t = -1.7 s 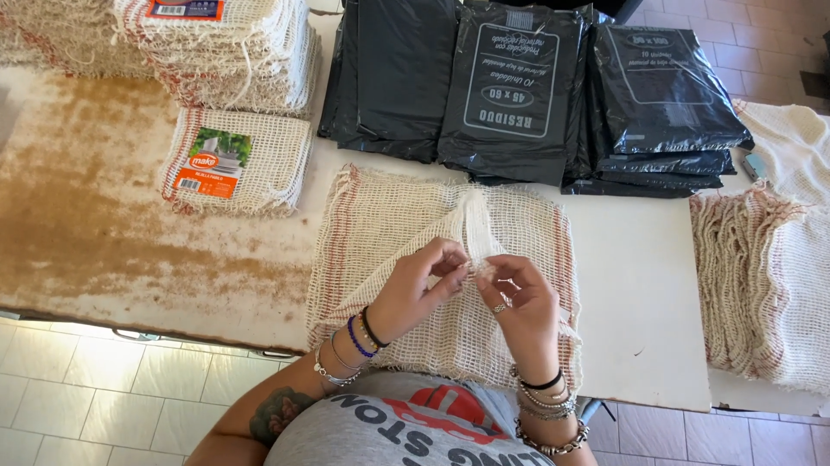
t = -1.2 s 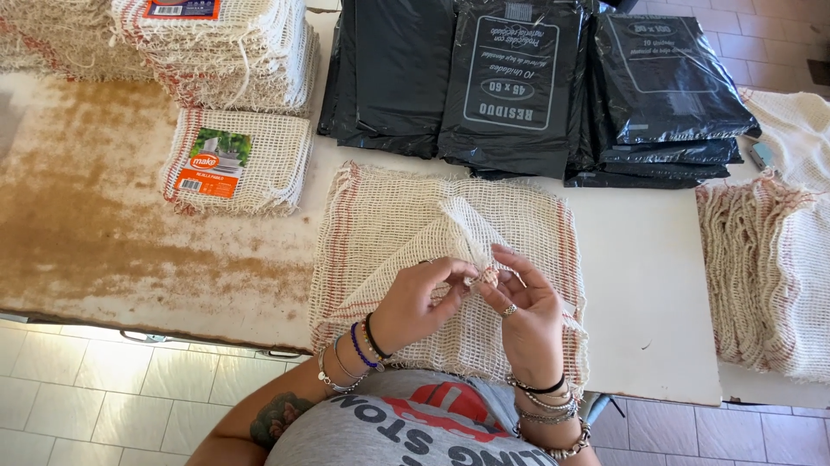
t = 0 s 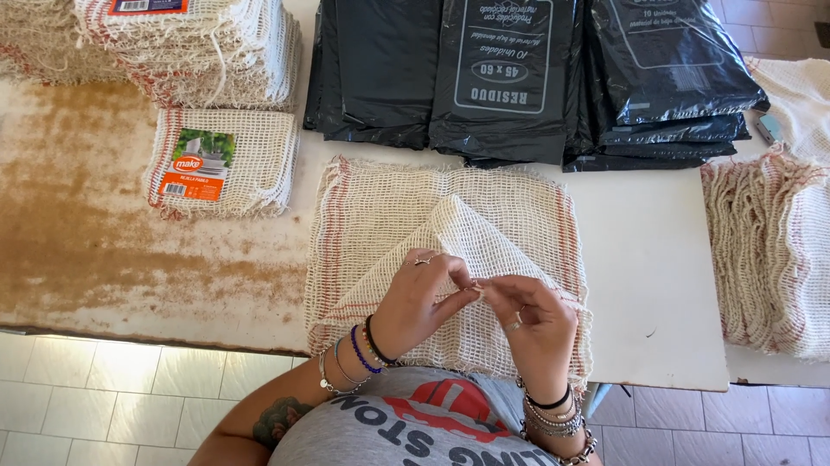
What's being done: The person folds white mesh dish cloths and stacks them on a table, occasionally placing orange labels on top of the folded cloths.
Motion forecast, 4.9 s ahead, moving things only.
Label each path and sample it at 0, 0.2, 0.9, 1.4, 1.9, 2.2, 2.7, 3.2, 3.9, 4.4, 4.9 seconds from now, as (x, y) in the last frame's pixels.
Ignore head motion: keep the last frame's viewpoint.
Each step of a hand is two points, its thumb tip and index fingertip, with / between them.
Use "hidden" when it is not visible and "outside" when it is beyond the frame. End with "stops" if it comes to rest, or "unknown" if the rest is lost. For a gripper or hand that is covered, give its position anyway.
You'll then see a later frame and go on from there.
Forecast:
white mesh dish cloth with red stripes and orange label: (456, 278) (456, 280) (458, 318) (550, 328) (543, 348) (474, 287) (468, 273) (471, 279) (470, 277) (473, 252) (474, 222)
left hand: (479, 296)/(467, 278) (476, 288)/(470, 271) (460, 231)/(473, 229) (526, 343)/(480, 276) (414, 304)/(357, 256) (435, 168)/(421, 137) (474, 272)/(482, 221) (389, 316)/(423, 298) (409, 327)/(421, 319) (431, 214)/(434, 216) (427, 190)/(426, 181)
right hand: (481, 298)/(490, 281) (476, 299)/(487, 282) (572, 331)/(590, 319) (751, 310)/(794, 280) (802, 283)/outside (575, 179)/(579, 157) (554, 339)/(512, 304) (521, 387)/(510, 364) (519, 382)/(521, 365) (510, 300)/(516, 291) (527, 204)/(541, 176)

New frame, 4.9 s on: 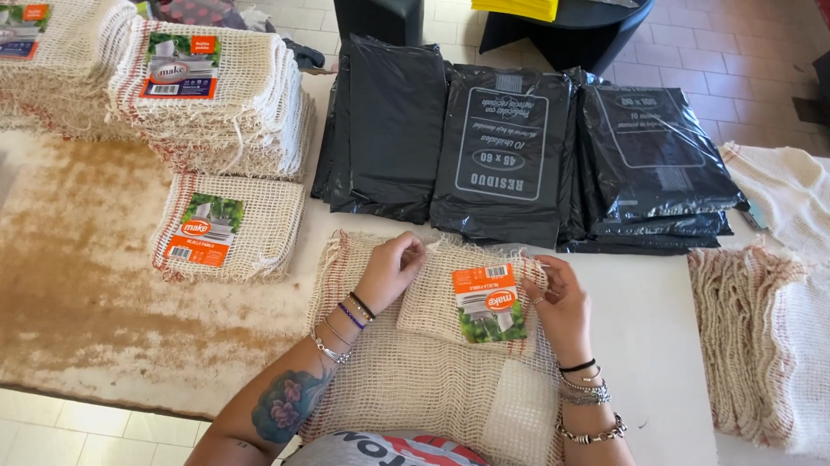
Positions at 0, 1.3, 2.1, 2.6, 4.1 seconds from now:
white mesh dish cloth with red stripes and orange label: (469, 298) (450, 333) (455, 387) (413, 391) (215, 229)
left hand: (426, 263)/(425, 254) (438, 332)/(434, 292) (426, 356)/(440, 342) (347, 391)/(350, 337) (178, 221)/(183, 186)
right hand: (522, 284)/(536, 258) (463, 313)/(455, 315) (518, 380)/(485, 361) (496, 438)/(446, 371) (260, 262)/(265, 192)

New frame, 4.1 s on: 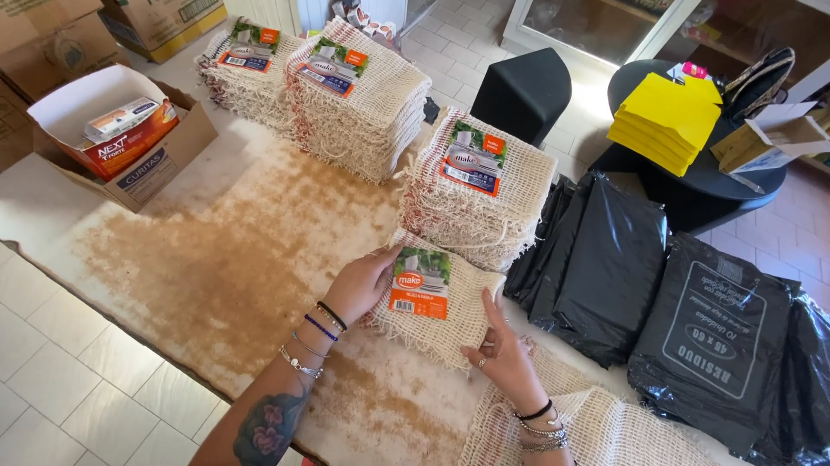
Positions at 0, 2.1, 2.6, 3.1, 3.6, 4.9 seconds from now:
white mesh dish cloth with red stripes and orange label: (434, 302) (456, 322) stops
white mesh dish cloth with red stripes and orange label: (584, 434) outside outside outside outside outside
left hand: (388, 272)/(405, 243) (550, 437)/(536, 425) outside (646, 445)/(655, 416) outside outside
right hand: (462, 349)/(490, 285) outside outside outside outside outside

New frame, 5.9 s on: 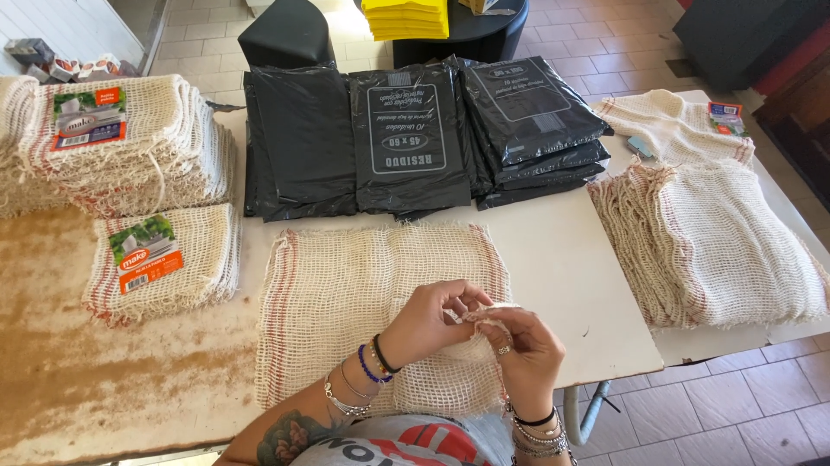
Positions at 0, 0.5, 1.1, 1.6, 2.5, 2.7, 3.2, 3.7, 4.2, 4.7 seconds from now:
white mesh dish cloth with red stripes and orange label: (451, 356) (453, 353) (447, 350) (443, 353) (447, 353) (446, 349) (469, 345) (467, 337) (247, 336) (400, 309)
left hand: (482, 327)/(489, 308) (476, 305)/(455, 302) (471, 313)/(465, 297) (460, 313)/(466, 300) (467, 314)/(477, 302) (471, 315)/(482, 299) (453, 311)/(451, 301) (390, 334)/(360, 327) (161, 197)/(150, 158) (430, 237)/(422, 228)
right hand: (482, 325)/(490, 314) (481, 321)/(486, 317) (475, 320)/(482, 322) (469, 320)/(479, 317) (473, 318)/(479, 312) (479, 311)/(492, 296) (491, 268)/(496, 268) (532, 225)/(543, 230) (399, 348)/(398, 307) (510, 346)/(507, 326)

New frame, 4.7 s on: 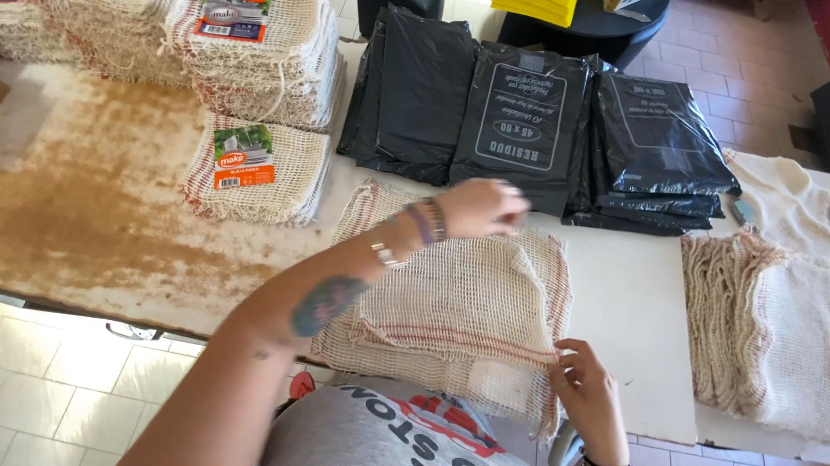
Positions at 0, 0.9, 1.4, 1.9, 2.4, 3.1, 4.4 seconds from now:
white mesh dish cloth with red stripes and orange label: (456, 295) (446, 298) (452, 300) (456, 294) (486, 298) (507, 311) (355, 271)
left hand: (511, 238)/(506, 226) (392, 260)/(390, 248) (391, 241)/(391, 228) (394, 243)/(371, 242) (515, 245)/(520, 241) (532, 256)/(544, 230) (287, 264)/(303, 253)
right hand: (554, 368)/(555, 348) (537, 282)/(530, 261) (388, 362)/(361, 343) (362, 333)/(365, 331) (508, 345)/(523, 337) (536, 348)/(555, 349) (408, 259)/(385, 245)

